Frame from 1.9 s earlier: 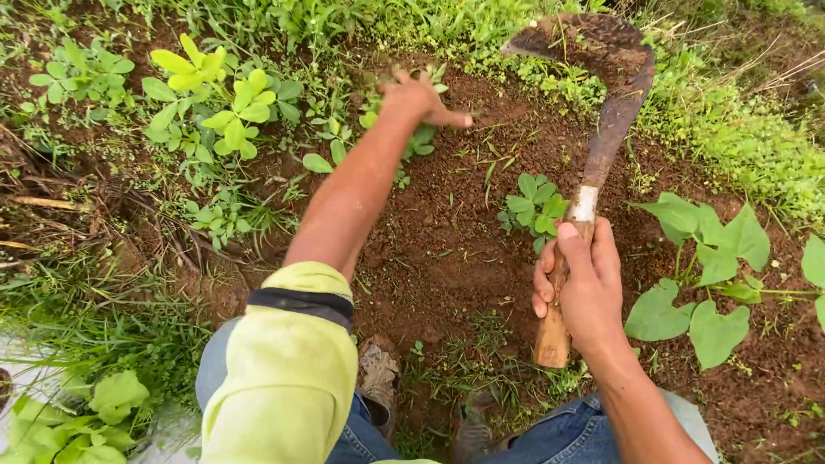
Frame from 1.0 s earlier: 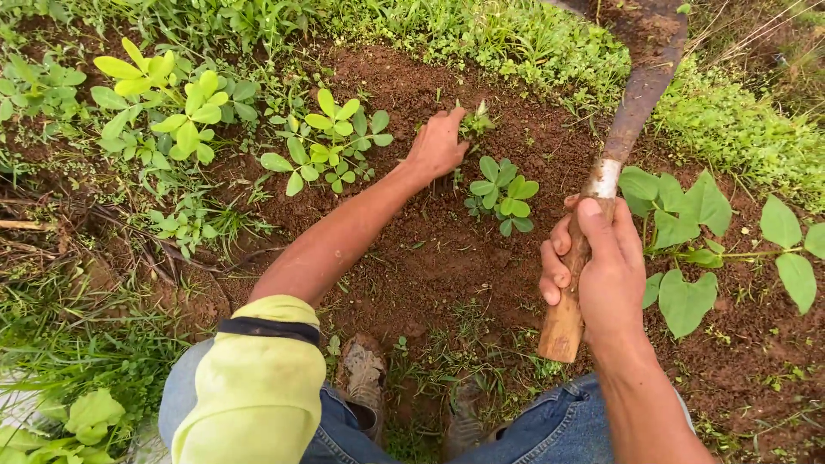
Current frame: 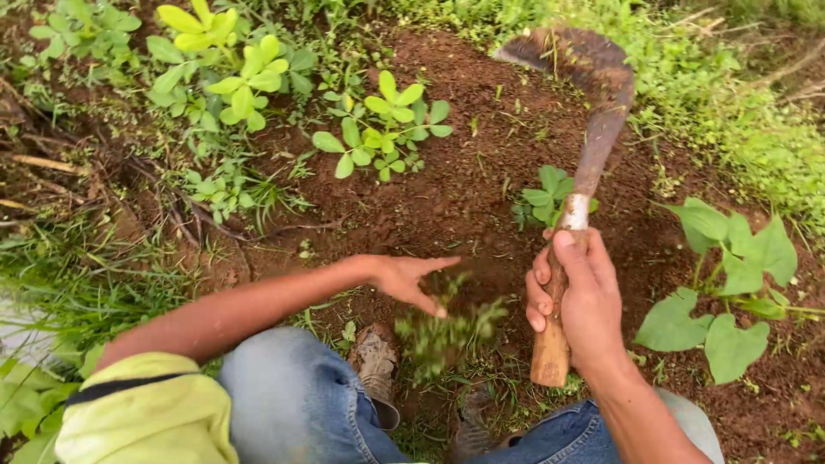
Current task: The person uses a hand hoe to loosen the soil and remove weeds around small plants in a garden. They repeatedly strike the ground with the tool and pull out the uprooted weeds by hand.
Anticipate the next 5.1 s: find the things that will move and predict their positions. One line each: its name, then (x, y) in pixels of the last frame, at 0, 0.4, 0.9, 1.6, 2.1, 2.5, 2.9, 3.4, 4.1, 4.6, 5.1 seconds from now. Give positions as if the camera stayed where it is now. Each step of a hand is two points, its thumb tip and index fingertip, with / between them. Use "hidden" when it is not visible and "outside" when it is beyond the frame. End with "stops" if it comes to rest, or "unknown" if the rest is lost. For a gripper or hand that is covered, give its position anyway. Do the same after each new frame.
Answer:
sickle-shaped hoe with wooden handle: (592, 165) (458, 71) (381, 82) (406, 63) (434, 124) (458, 140) (541, 182) (463, 133) (503, 165) (504, 169) (528, 170)
small tuft of weed sprigs: hidden hidden hidden (323, 115) (323, 115) (323, 115) (328, 112) (334, 109) (352, 98) (366, 90) (360, 108)
left hand: (446, 313)/(452, 264) (333, 203)/(299, 174) (341, 203)/(304, 176) (341, 206)/(304, 177) (343, 208)/(307, 178) (339, 190)/(311, 163) (354, 128)/(373, 81) (340, 115)/(337, 99) (410, 100)/(428, 83) (375, 137)/(378, 109) (351, 141)/(360, 128)
right hand: (562, 231)/(548, 236) (453, 110)/(446, 118) (415, 109)/(407, 120) (418, 100)/(415, 110) (450, 165)/(446, 175) (462, 185)/(458, 194) (526, 237)/(522, 245) (456, 176)/(449, 185) (486, 211)/(482, 221) (488, 214)/(483, 225) (509, 217)/(499, 222)

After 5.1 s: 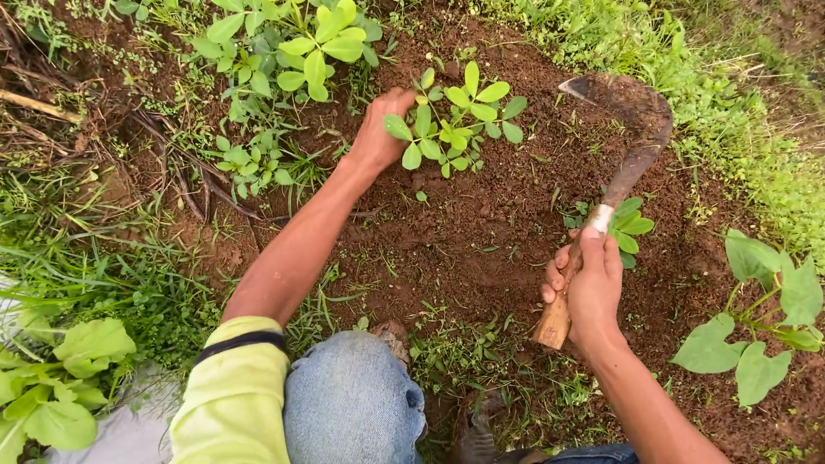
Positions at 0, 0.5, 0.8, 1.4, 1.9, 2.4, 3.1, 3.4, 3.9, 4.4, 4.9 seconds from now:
sickle-shaped hoe with wooden handle: (619, 187) (515, 177) (427, 95) (368, 179) (371, 179) (313, 173) (360, 211) (416, 185) (431, 249) (534, 248) (565, 215)
small broad-leaved weed: (253, 162) (253, 162) (253, 162) (253, 162) (253, 162) (275, 167) (327, 207) (369, 252) (378, 257) (419, 289) (419, 289)
small tuft of weed sprigs: (415, 95) (422, 221) hidden hidden hidden hidden hidden hidden hidden hidden hidden
left hand: (405, 129)/(419, 117) (425, 225)/(430, 212) (329, 212)/(331, 205) (300, 195)/(280, 183) (308, 210)/(307, 205) (261, 193)/(259, 180) (316, 244)/(326, 233) (356, 274)/(370, 260) (368, 280)/(370, 276) (422, 154)/(397, 97) (420, 199)/(429, 200)
right hand: (589, 231)/(576, 235) (499, 240)/(488, 237) (409, 148)/(403, 155) (375, 228)/(376, 226) (373, 243)/(376, 239) (332, 227)/(337, 222) (378, 268)/(381, 262) (402, 247)/(405, 248) (442, 300)/(443, 303) (510, 307)/(507, 312) (538, 262)/(530, 269)

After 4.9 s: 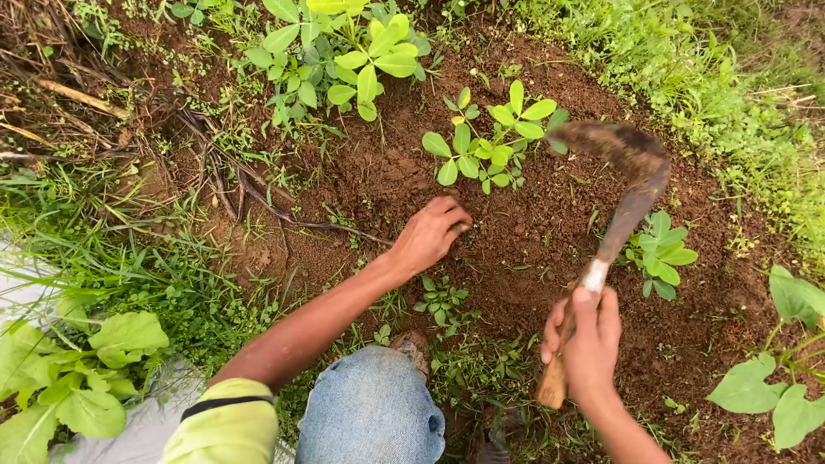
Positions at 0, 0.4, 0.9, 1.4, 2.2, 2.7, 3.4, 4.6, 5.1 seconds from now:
sickle-shaped hoe with wooden handle: (611, 241) (601, 17) outside (475, 10) outside outside outside (552, 54) (623, 92)
large bunch of leafy weeds: hidden outside outside outside outside outside outside outside (458, 12)
left hand: (456, 214)/(464, 215) (446, 161)/(378, 116) (408, 143)/(388, 116) (475, 150)/(393, 123) (479, 144)/(389, 119) (481, 137)/(393, 112) (480, 141)/(391, 117) (490, 123)/(393, 99) (429, 139)/(384, 106)
right hand: (581, 288)/(571, 293) (581, 44)/(564, 54) (513, 28)/(502, 43) (476, 48)/(471, 65) outside outside (459, 7)/(455, 30) (558, 104)/(547, 120) (593, 167)/(602, 163)

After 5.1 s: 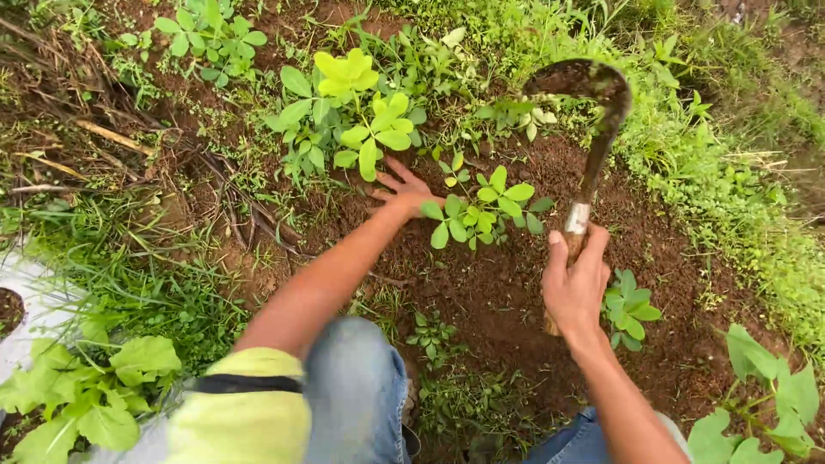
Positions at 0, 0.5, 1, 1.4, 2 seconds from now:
sickle-shaped hoe with wooden handle: (590, 178) (674, 266) (722, 313) (709, 325) (695, 324)
large bunch of leafy weeds: (458, 84) (468, 81) (528, 106) (431, 68) (469, 54)
left hand: (427, 190)/(389, 160) (465, 77)/(392, 39) (547, 143)/(537, 87) (442, 91)/(433, 51) (446, 66)/(451, 49)
right hand: (563, 239)/(572, 235) (618, 326)/(624, 323) (655, 368)/(658, 366) (651, 382)/(654, 384) (644, 383)/(647, 385)

